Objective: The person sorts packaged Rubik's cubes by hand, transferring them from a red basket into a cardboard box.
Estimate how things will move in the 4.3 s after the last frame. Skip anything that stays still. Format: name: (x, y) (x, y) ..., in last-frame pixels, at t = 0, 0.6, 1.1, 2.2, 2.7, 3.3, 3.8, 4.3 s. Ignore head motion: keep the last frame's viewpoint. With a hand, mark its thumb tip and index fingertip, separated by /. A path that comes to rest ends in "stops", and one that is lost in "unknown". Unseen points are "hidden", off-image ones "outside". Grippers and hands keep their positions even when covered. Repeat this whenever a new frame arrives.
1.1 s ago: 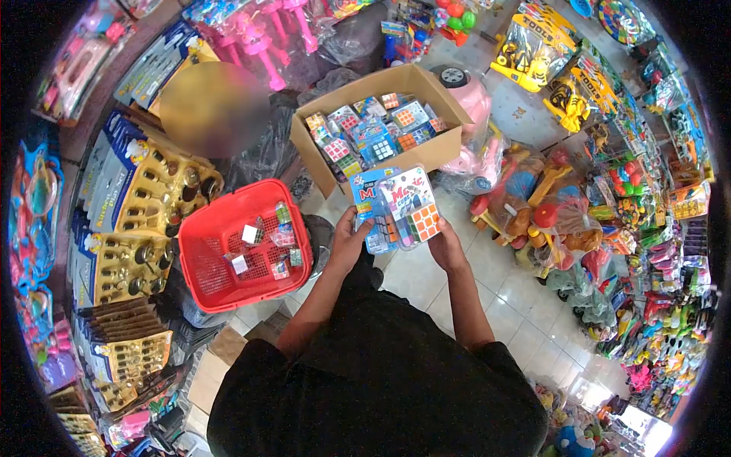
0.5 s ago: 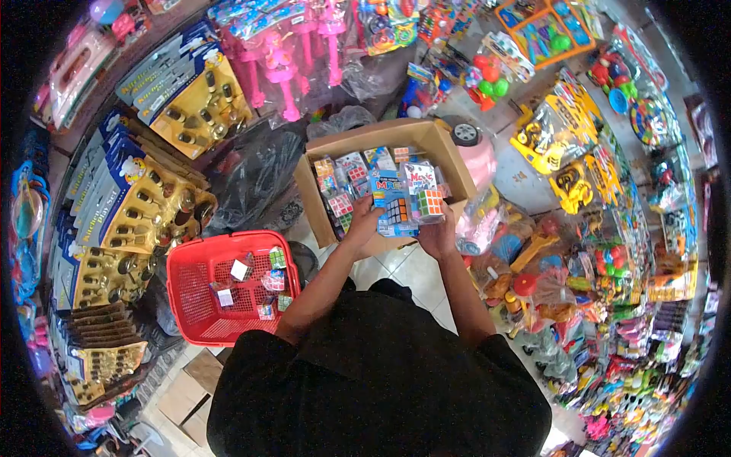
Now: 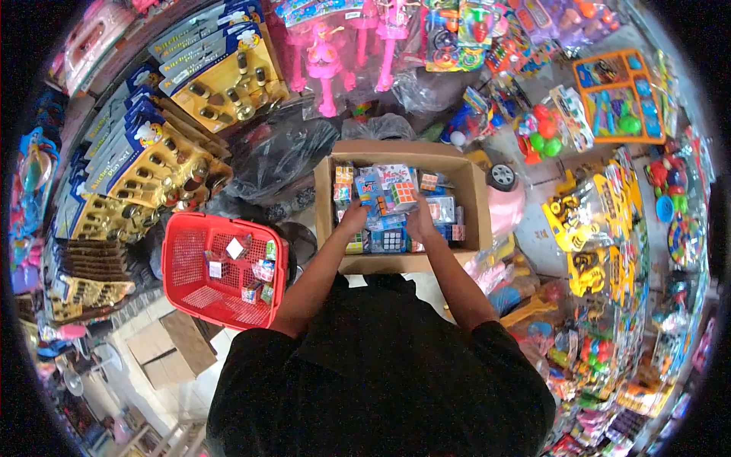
blue-carded Rubik's cube pack: (370, 191) (372, 189) (367, 185) (407, 177) (396, 182) (386, 175) (379, 168) (379, 168)
white-carded orange-faced cube pack: (397, 189) (405, 164) (401, 165) (449, 187) (447, 189) (407, 195) (407, 209) (414, 204)
left hand: (366, 208)/(369, 201) (369, 193)/(364, 193) (371, 190)/(359, 183) (400, 187)/(409, 163) (387, 190)/(391, 164) (388, 188)/(379, 163) (380, 230)/(378, 207) (386, 226)/(383, 203)
right hand: (415, 192)/(401, 189) (423, 166)/(405, 167) (417, 167)/(403, 172) (465, 197)/(444, 194) (460, 200)/(442, 200) (417, 206)/(417, 202) (415, 222)/(415, 215) (419, 219)/(430, 197)

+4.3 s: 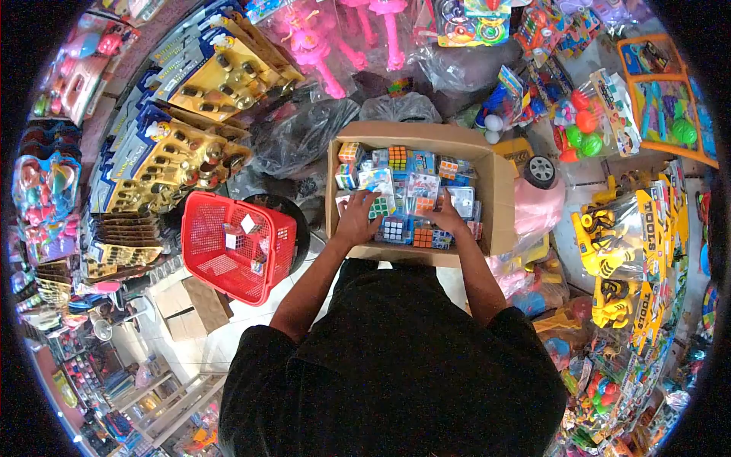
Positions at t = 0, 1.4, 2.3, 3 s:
left hand: (379, 218)/(377, 193) (329, 321)/(328, 320) (312, 349)/(313, 349) (194, 289)/(197, 289)
right hand: (424, 212)/(443, 188) (369, 310)/(375, 305) (311, 337)/(314, 330) (237, 270)/(233, 261)

